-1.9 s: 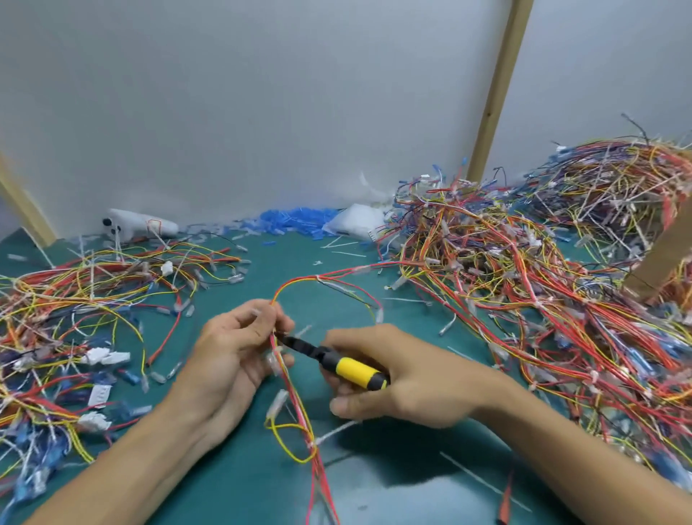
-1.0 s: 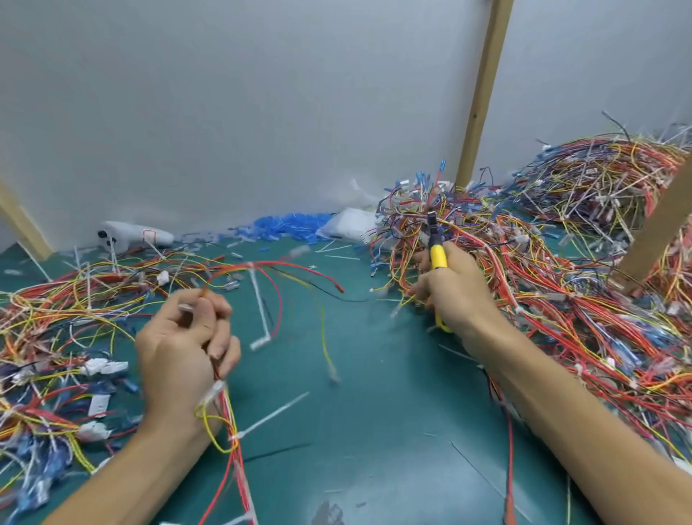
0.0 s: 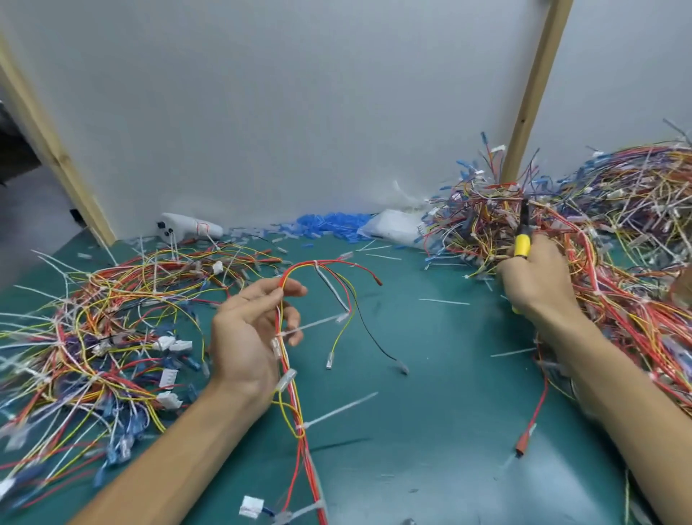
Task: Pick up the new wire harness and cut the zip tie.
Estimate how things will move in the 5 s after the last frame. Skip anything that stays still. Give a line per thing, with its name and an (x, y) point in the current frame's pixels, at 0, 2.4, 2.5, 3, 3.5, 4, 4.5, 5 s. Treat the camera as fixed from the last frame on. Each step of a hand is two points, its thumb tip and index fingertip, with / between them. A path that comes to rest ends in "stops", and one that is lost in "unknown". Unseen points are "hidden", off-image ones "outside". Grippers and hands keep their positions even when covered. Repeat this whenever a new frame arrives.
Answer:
yellow and black cutting pliers: (522, 245) (453, 307) (412, 286) (416, 291) (436, 284) (429, 299) (428, 291) (412, 326)
red and yellow wire harness with zip ties: (291, 384) (308, 408) (320, 410) (338, 408) (348, 389) (377, 421) (371, 412) (362, 413)
large tangled bunch of wire harnesses: (573, 276) (545, 274) stops
left hand: (281, 295)/(298, 289) (308, 288)/(322, 295) (317, 297)/(329, 294) (357, 320)/(367, 333) (347, 314)/(340, 303) (383, 336)/(372, 325) (360, 324)/(357, 315) (345, 318)/(347, 308)
right hand: (511, 271)/(517, 263) (437, 362)/(429, 340) (389, 321)/(395, 311) (380, 318)/(386, 304) (392, 298)/(401, 299) (387, 304)/(392, 316) (385, 298)/(392, 311) (376, 362)/(371, 355)

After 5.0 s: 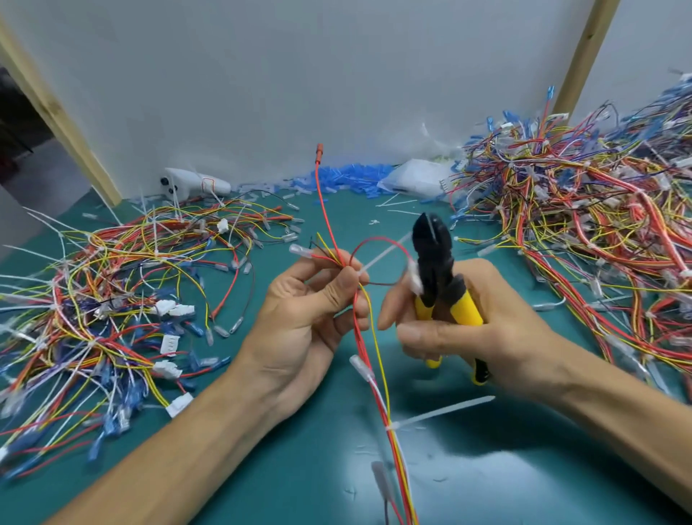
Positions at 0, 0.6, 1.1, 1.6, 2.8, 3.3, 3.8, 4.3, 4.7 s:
yellow and black cutting pliers: (446, 292) (450, 266) (444, 287) (446, 278) (464, 257) (460, 269) (438, 271) (402, 286) (401, 288)
red and yellow wire harness with zip ties: (379, 395) (386, 416) (389, 422) (391, 425) (389, 404) (385, 398) (345, 359) (372, 365) (372, 368)
left hand: (359, 281)/(363, 269) (384, 303)/(383, 287) (387, 316)/(399, 285) (389, 326)/(381, 300) (377, 289)/(382, 284) (374, 294)/(376, 293) (313, 252)/(318, 250) (327, 258)/(313, 254) (327, 259)/(311, 254)
right hand: (397, 336)/(391, 328) (403, 279)/(405, 283) (391, 310)/(388, 297) (396, 288)/(403, 293) (412, 267)/(425, 277) (404, 273)/(417, 282) (376, 337)/(411, 260) (386, 312)/(383, 296) (387, 313)/(385, 300)

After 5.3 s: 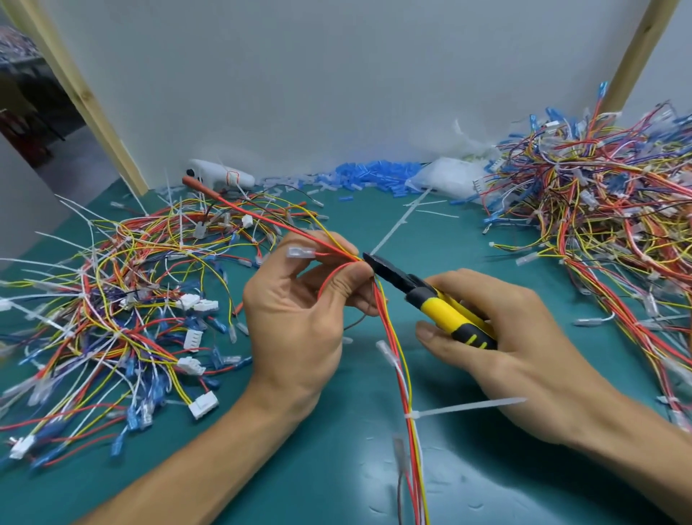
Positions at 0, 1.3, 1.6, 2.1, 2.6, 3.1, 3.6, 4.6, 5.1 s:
yellow and black cutting pliers: (435, 304) (442, 294) (441, 293) (441, 302) (448, 296) (454, 304) stops
red and yellow wire harness with zip ties: (401, 384) (388, 388) (386, 394) (399, 408) (405, 408) (400, 412) (401, 413) (401, 422) (405, 426)
left hand: (361, 261)/(347, 252) (382, 275)/(379, 277) (373, 262)/(362, 294) (387, 275)/(382, 304) (396, 283)/(395, 303) (393, 282)/(391, 293) (395, 282)/(392, 294) (396, 292)/(387, 308) (397, 291)/(391, 307)
right hand: (420, 325)/(421, 313) (432, 323)/(425, 318) (434, 327)/(416, 318) (428, 328)/(408, 312) (442, 321)/(432, 284) (469, 351)/(425, 314) (475, 359)/(422, 311) (480, 350)/(440, 325) (481, 358)/(446, 324)

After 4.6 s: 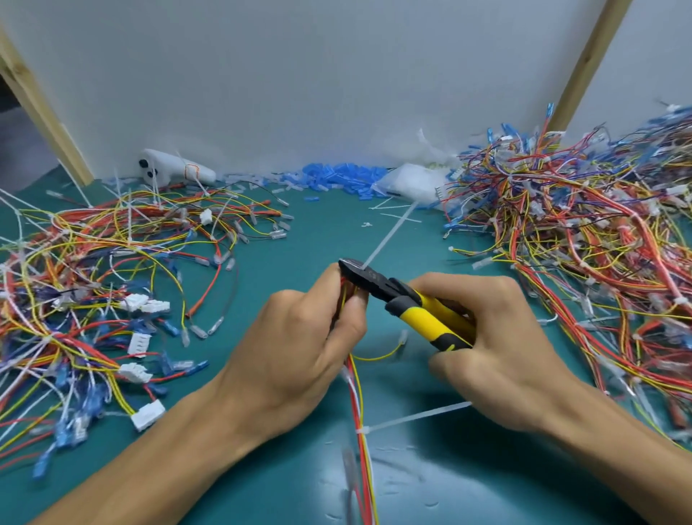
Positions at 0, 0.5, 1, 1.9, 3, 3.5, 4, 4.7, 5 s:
red and yellow wire harness with zip ties: (360, 424) (364, 428) (364, 424) (362, 432) hidden hidden hidden (368, 495) (367, 497)
right hand: (438, 350)/(401, 326) (439, 358)/(406, 325) (438, 358)/(405, 323) (426, 364)/(393, 321) unknown

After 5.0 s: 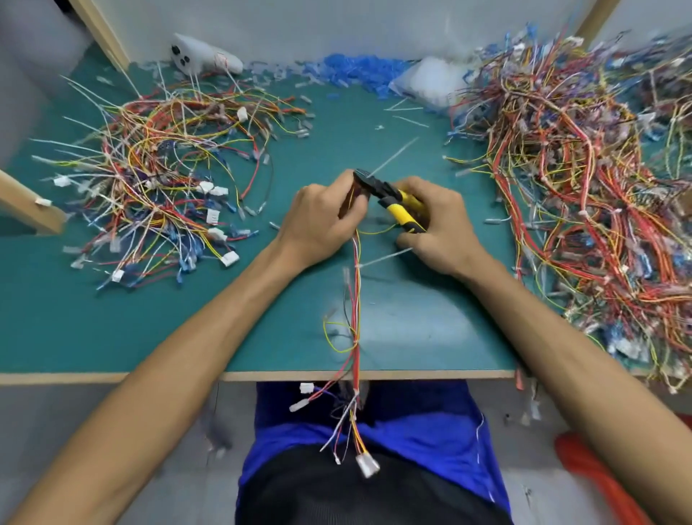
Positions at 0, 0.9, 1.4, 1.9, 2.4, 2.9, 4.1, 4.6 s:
left hand: (362, 191)/(348, 198) (362, 192)/(345, 207) (363, 190)/(351, 200) (365, 189)/(356, 194) (362, 189)/(362, 191) (364, 188)/(360, 190) (354, 190)/(339, 203) (352, 186)/(344, 201)
right hand: (400, 238)/(389, 200) (402, 233)/(392, 203) (405, 228)/(384, 203) (398, 205)/(381, 165) (394, 209)/(398, 209) (385, 206)/(393, 196) (390, 208)/(394, 197) (388, 212)/(379, 194)

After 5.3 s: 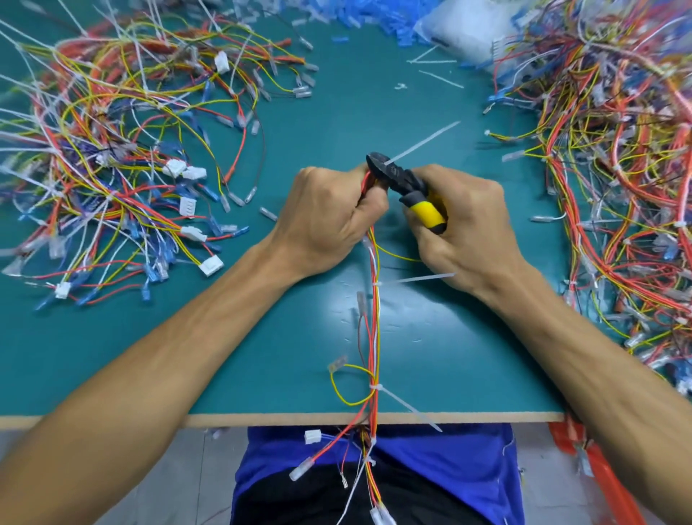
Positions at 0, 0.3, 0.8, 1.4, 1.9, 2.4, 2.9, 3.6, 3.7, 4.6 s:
yellow and black cutting pliers: (414, 196) (420, 194) (413, 198) (420, 204) (446, 187) (448, 209) (428, 230) (413, 251) (410, 251) (426, 227)
red and yellow wire harness with zip ties: (374, 333) (374, 329) (375, 333) (375, 340) (370, 314) (377, 309) (371, 308) (369, 306) (367, 306) (389, 283)
left hand: (374, 172)/(356, 204) (368, 168)/(352, 202) (383, 181)/(361, 213) (379, 182)/(358, 217) (365, 157)/(344, 204) (375, 155)/(368, 190) (361, 150)/(361, 187) (363, 166)/(345, 134) (357, 166)/(350, 115) (358, 162)/(390, 184)
right hand: (414, 201)/(409, 192) (417, 205)/(411, 181) (410, 199)/(423, 208) (414, 202)/(428, 216) (428, 195)/(439, 203) (422, 214)/(418, 215) (445, 241)/(416, 208) (425, 261)/(419, 254) (423, 260)/(419, 254) (416, 250)/(428, 246)

